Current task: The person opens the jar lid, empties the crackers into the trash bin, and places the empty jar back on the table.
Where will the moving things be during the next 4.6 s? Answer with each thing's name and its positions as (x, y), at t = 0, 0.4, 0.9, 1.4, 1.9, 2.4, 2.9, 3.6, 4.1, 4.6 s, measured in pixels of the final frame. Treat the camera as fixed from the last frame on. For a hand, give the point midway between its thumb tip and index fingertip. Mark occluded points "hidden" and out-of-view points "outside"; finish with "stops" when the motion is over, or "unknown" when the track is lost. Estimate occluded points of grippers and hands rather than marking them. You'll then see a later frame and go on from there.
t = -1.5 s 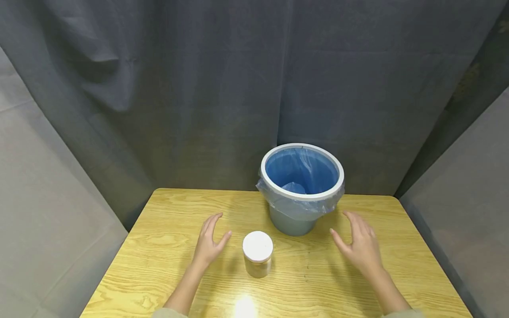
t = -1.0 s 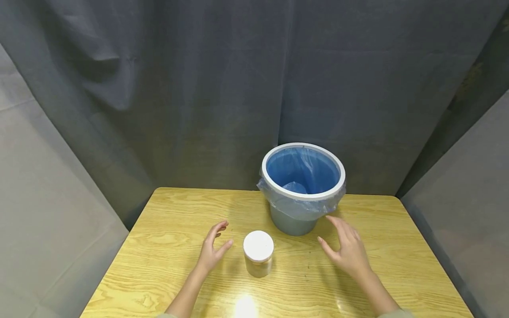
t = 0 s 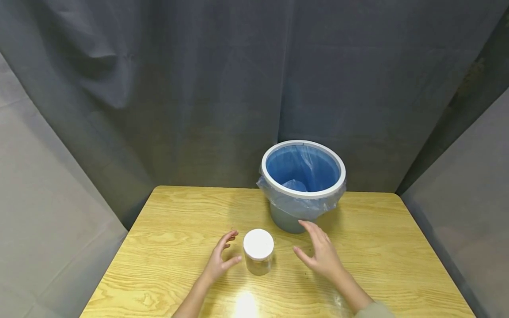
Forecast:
left hand: (246, 241) (249, 243) (252, 246) (256, 247) stops
right hand: (303, 233) (294, 233) (287, 235) (280, 239) (274, 242) (271, 243) unknown

